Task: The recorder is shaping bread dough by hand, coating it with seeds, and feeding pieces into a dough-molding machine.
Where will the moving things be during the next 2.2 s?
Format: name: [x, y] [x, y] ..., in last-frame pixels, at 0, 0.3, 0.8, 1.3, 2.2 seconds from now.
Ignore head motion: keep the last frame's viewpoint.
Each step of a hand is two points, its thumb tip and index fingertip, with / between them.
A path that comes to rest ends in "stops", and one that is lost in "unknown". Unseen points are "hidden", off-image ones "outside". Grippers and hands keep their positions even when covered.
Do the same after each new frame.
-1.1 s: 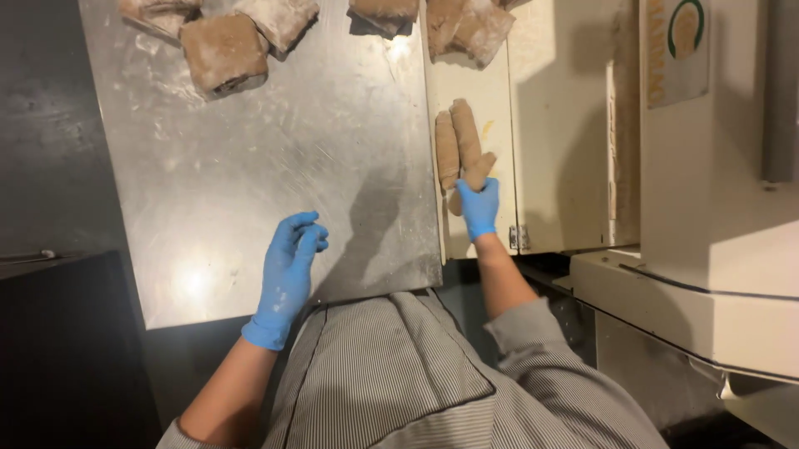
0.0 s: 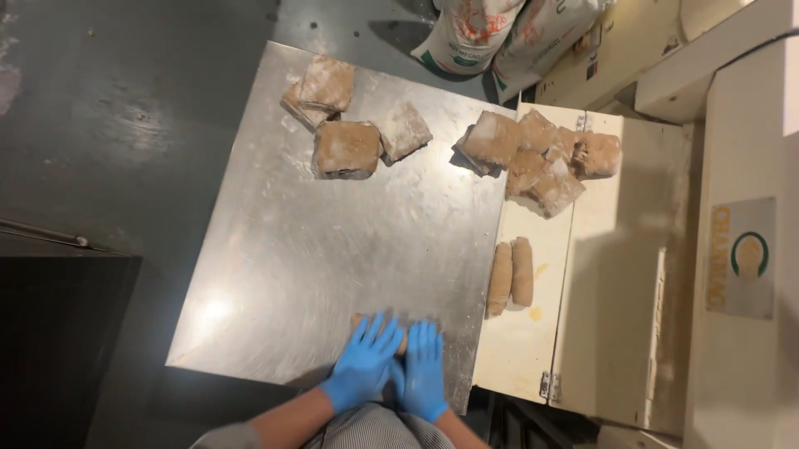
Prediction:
brown dough log: [397, 339] [401, 286] [403, 288] [400, 301] [416, 285]
left hand: [390, 350]/[397, 317] [405, 249]/[395, 226] [413, 305]/[393, 247] [378, 334]/[396, 283] [411, 304]/[422, 271]
right hand: [396, 348]/[417, 319] [412, 250]/[438, 229] [418, 265]/[448, 239] [411, 312]/[434, 273] [515, 394]/[552, 377]

